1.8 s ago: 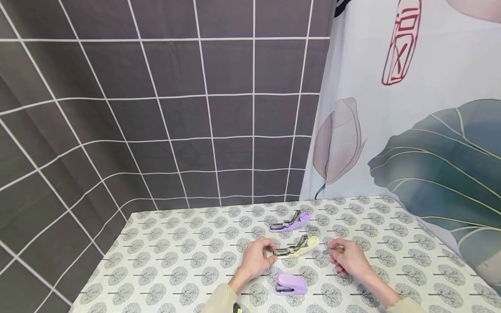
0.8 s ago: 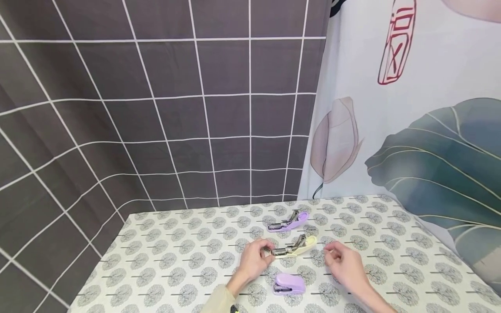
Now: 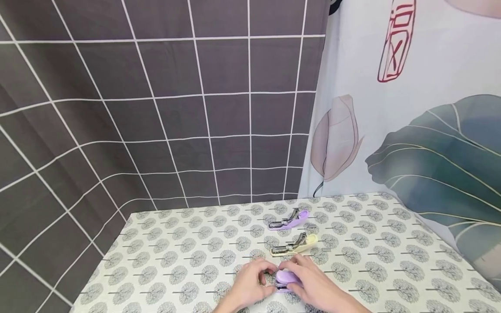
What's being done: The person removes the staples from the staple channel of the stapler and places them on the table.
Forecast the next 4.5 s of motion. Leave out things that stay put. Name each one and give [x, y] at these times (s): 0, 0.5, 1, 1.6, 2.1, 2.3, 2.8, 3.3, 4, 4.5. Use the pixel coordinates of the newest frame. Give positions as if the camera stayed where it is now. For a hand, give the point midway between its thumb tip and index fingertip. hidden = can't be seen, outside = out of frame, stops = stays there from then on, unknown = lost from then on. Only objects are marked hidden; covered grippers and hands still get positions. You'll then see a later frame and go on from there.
small purple stapler: [287, 281] [285, 280] [288, 279] [292, 279] [295, 280] [297, 279] [298, 279] [299, 280] [295, 281] [298, 278]
right hand: [286, 281] [283, 278] [292, 275] [306, 277] [313, 277] [317, 278] [320, 280] [330, 259] [299, 289] [292, 291]

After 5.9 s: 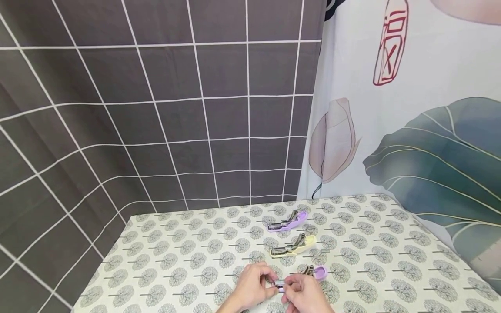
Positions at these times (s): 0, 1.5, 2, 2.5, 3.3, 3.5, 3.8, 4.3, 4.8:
small purple stapler: [302, 275] [304, 274] [302, 276] [293, 282] [299, 280] stops
strip of metal staples: hidden hidden [293, 277] [302, 272] [328, 264] [333, 265] [335, 269] [337, 273] [341, 279]
right hand: [287, 290] [284, 285] [288, 281] [300, 276] [334, 265] [339, 266] [342, 271] [343, 280] [345, 285]

